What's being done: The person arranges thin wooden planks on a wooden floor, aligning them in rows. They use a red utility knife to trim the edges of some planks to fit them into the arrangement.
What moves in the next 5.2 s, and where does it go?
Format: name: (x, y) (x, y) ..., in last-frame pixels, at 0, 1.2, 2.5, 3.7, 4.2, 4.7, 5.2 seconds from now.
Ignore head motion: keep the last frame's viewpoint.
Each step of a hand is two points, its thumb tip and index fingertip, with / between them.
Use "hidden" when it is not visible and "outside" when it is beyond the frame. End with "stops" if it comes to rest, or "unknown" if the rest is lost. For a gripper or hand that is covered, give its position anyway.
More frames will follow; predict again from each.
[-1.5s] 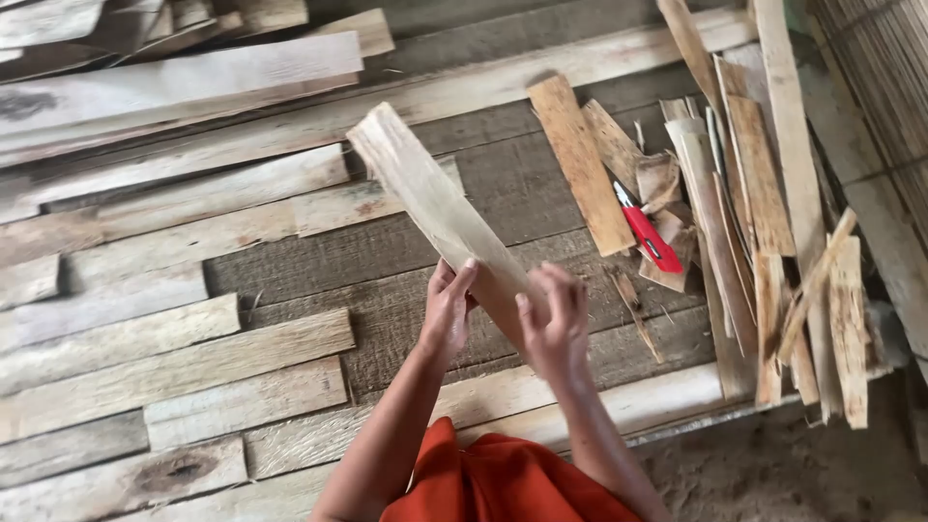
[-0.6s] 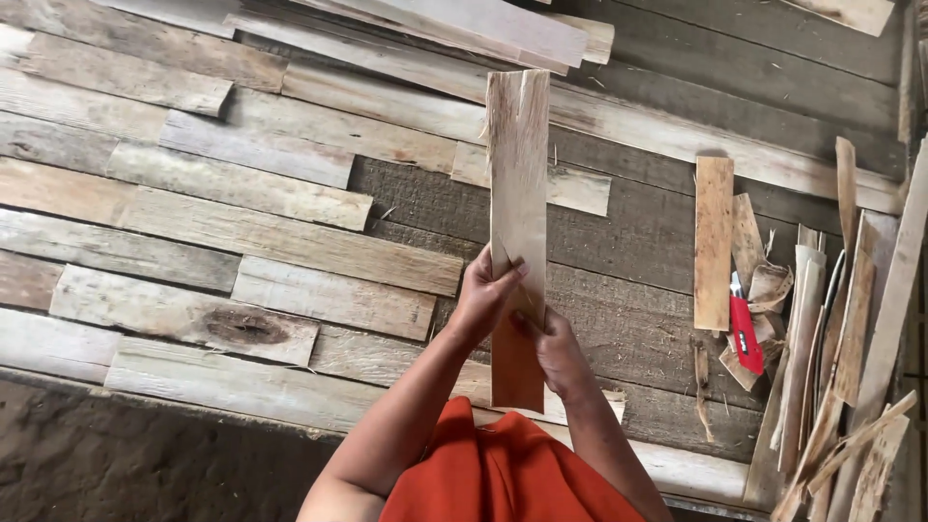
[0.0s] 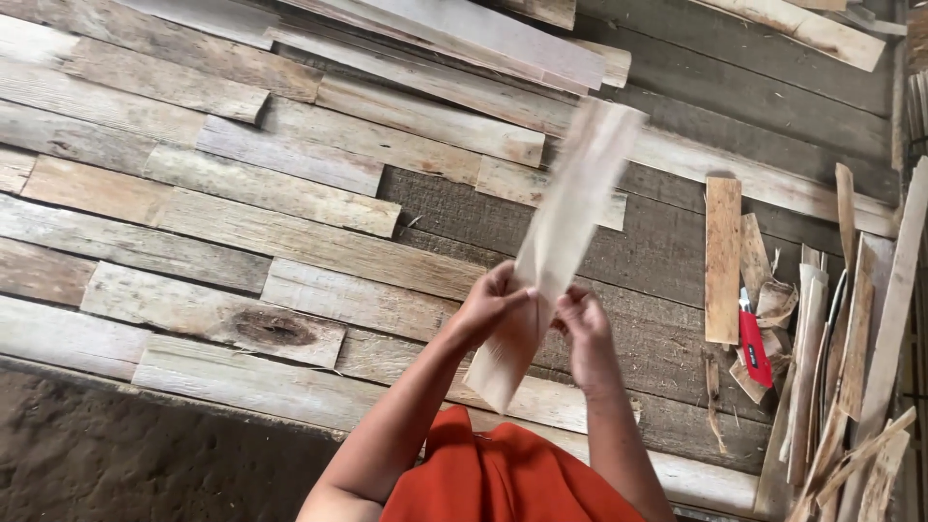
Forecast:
pale thin wooden plank with a diagonal crack and frayed end: (555, 254) (511, 206) (530, 250) (540, 240) (540, 239) (539, 231) (542, 228)
left hand: (535, 292)/(531, 276) (474, 221)/(467, 190) (488, 268)/(511, 223) (462, 193)/(455, 173) (459, 209)/(453, 193) (465, 206)/(455, 190) (468, 209)/(461, 188)
right hand: (558, 297)/(560, 295) (533, 211)/(527, 213) (550, 265)/(549, 275) (516, 215)/(518, 233) (480, 178)/(487, 171) (478, 178)/(485, 155) (482, 177)/(490, 155)

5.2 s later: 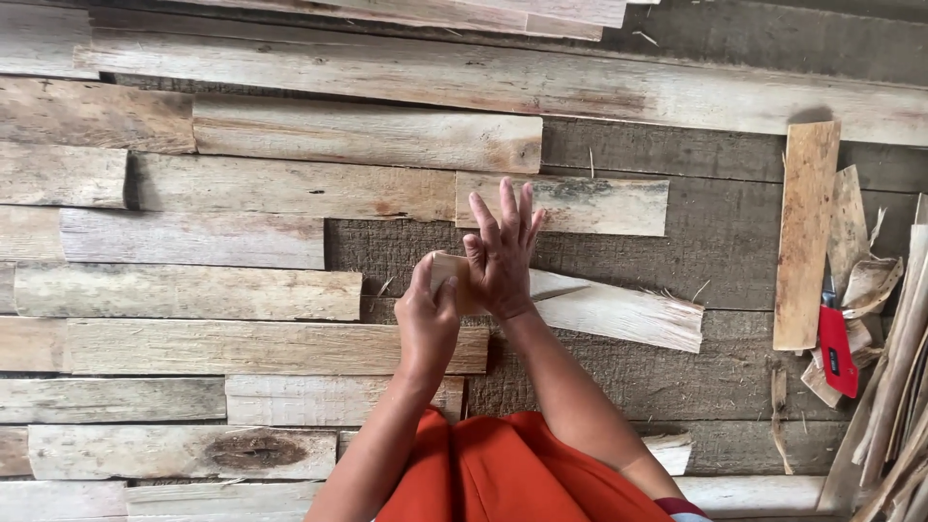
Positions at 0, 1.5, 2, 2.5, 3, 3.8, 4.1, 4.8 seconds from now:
pale thin wooden plank with a diagonal crack and frayed end: (560, 300) (564, 304) (565, 304) (583, 358) (611, 415) (639, 384) (593, 344) (518, 297)
left hand: (455, 283)/(439, 255) (448, 289)/(438, 265) (432, 280)/(428, 250) (416, 350)/(405, 321) (438, 432)/(446, 399) (460, 405)/(462, 371) (418, 372)/(392, 334) (369, 316)/(347, 282)
right hand: (466, 238)/(471, 196) (514, 279)/(560, 228) (546, 281)/(558, 279) (564, 337)/(575, 338) (584, 393)/(596, 395) (617, 360)/(628, 362) (568, 319)/(584, 322) (490, 279)/(506, 281)

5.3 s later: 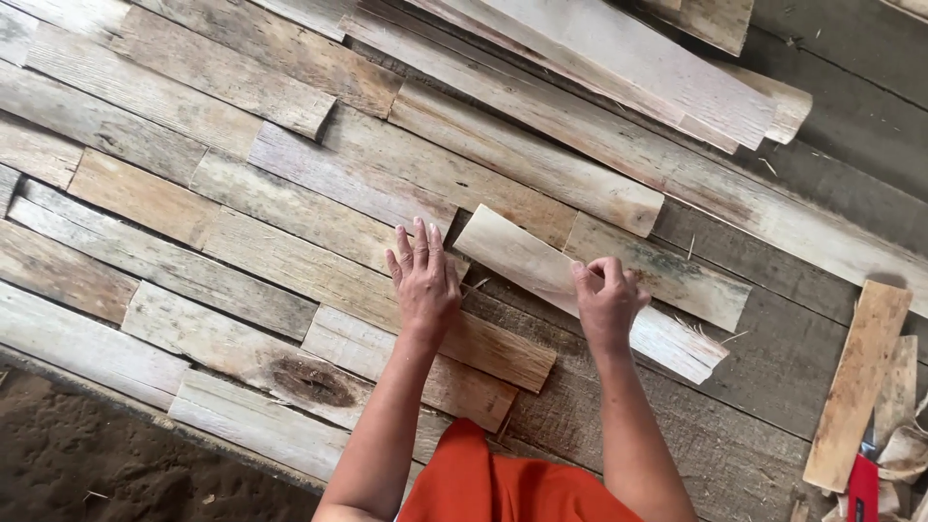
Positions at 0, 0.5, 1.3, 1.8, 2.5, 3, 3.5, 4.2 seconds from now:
pale thin wooden plank with a diagonal crack and frayed end: (587, 291) (584, 282) (665, 280) (597, 289) (587, 288) (583, 286) (579, 283) (584, 288)
left hand: (452, 262)/(436, 227) (458, 259)/(450, 224) (440, 265)/(440, 221) (441, 262)/(438, 219) (460, 255)/(461, 227) (456, 257)/(462, 227) (483, 255)/(487, 223) (488, 252)/(483, 219)
right hand: (574, 266)/(591, 273) (563, 255)/(579, 263) (679, 313)/(680, 301) (603, 318)/(604, 314) (593, 318)/(593, 315) (596, 315)/(588, 320) (586, 323)/(614, 286) (596, 330)/(614, 289)

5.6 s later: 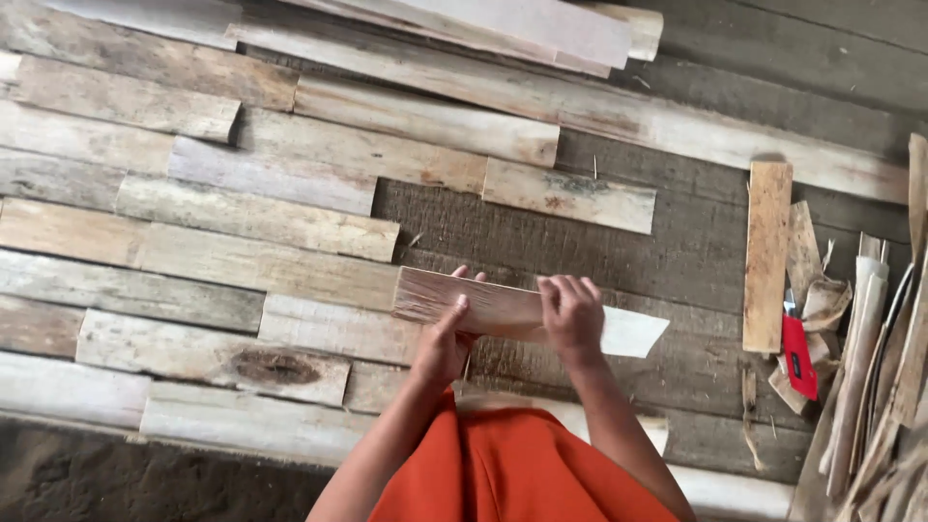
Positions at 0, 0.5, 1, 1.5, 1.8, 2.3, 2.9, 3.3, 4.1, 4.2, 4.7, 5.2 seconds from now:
pale thin wooden plank with a diagonal crack and frayed end: (531, 312) (533, 340) (528, 332) (583, 299) (732, 314) (611, 370) (603, 384) (593, 382) (593, 376) (594, 378) (615, 343) (632, 241)
short orange-brown wooden plank: (766, 257) (766, 257) (766, 257) (766, 257) (766, 257) (766, 257) (766, 257) (766, 257) (766, 257) (766, 257) (766, 257) (780, 234)
left hand: (467, 297)/(462, 267) (498, 340)/(470, 313) (474, 328)/(458, 310) (461, 364)/(463, 339) (445, 374)/(449, 341) (445, 374)/(459, 340) (473, 375)/(472, 350) (473, 376)/(473, 351) (469, 376)/(472, 347) (469, 375)/(472, 348) (495, 315)/(499, 307) (514, 260)/(506, 261)
right hand: (539, 281)/(542, 295) (512, 299)/(517, 313) (536, 310)/(550, 317) (626, 350)/(622, 334) (690, 351)/(701, 338) (591, 386)/(603, 394) (585, 396)/(581, 404) (565, 380)/(573, 358) (547, 367)/(550, 342) (553, 357)/(548, 344) (589, 329)/(590, 307) (751, 283)/(768, 275)

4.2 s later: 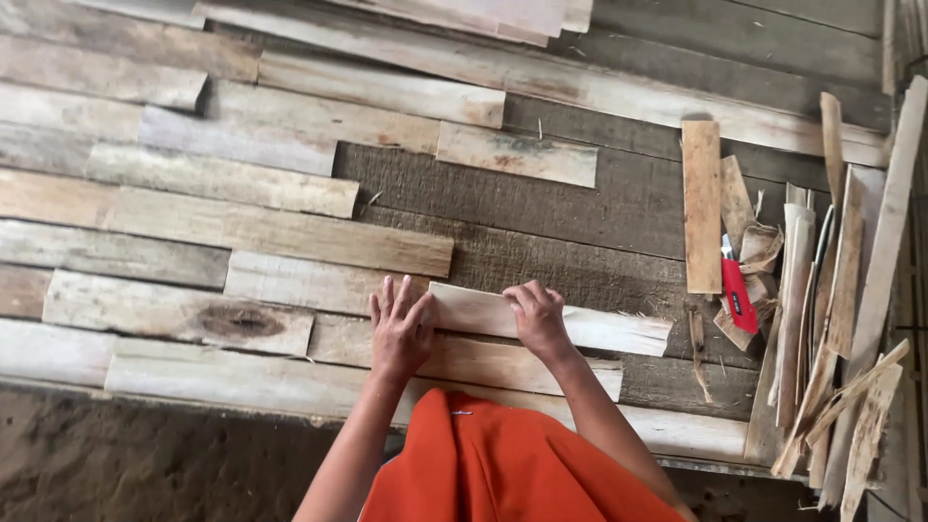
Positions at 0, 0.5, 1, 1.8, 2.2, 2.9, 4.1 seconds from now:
pale thin wooden plank with a diagonal crack and frayed end: (548, 319) (561, 275) (574, 188) (662, 139) (665, 141) (642, 121) (629, 125)
short orange-brown wooden plank: (702, 207) (702, 207) (715, 181) (682, 241) (701, 191) stops
left hand: (430, 322)/(431, 294) (450, 258)/(454, 252) (464, 204)/(458, 209) (551, 141)/(540, 144) (552, 140)/(544, 138) (526, 161)/(528, 135) (521, 133)/(518, 101)
right hand: (511, 306)/(505, 293) (535, 262)/(535, 242) (690, 230)/(704, 221) (661, 224)/(671, 210) (685, 154)/(684, 152) (654, 124)/(651, 130) (635, 147)/(638, 149)

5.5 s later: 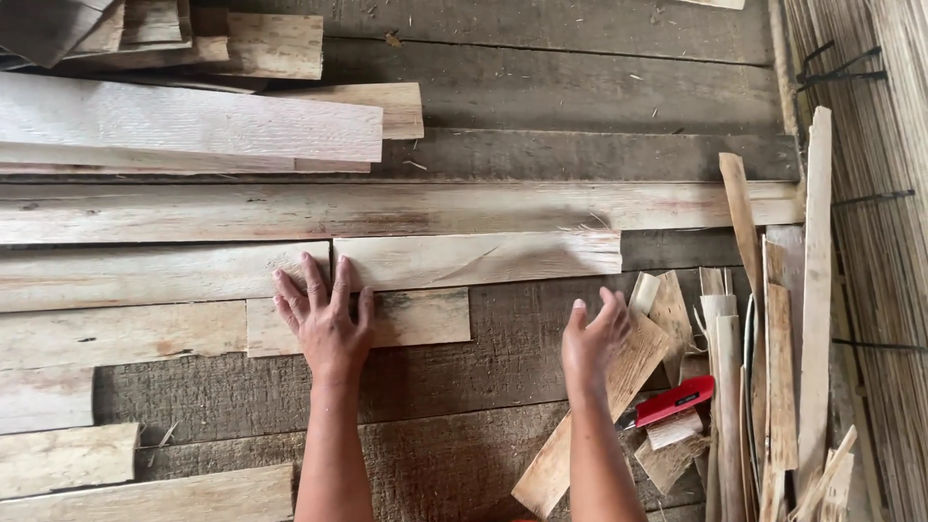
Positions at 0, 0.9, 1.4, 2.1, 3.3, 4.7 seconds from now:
left hand: (369, 291)/(344, 256) (372, 289)/(343, 254) (367, 290)/(342, 256) (353, 292)/(337, 257) (426, 276)/(416, 235) (433, 276)/(416, 235)
right hand: (579, 306)/(601, 291) (474, 283)/(491, 238) (478, 285)/(492, 241) (474, 285)/(490, 242) (470, 283)/(484, 240) (502, 273)/(517, 240)

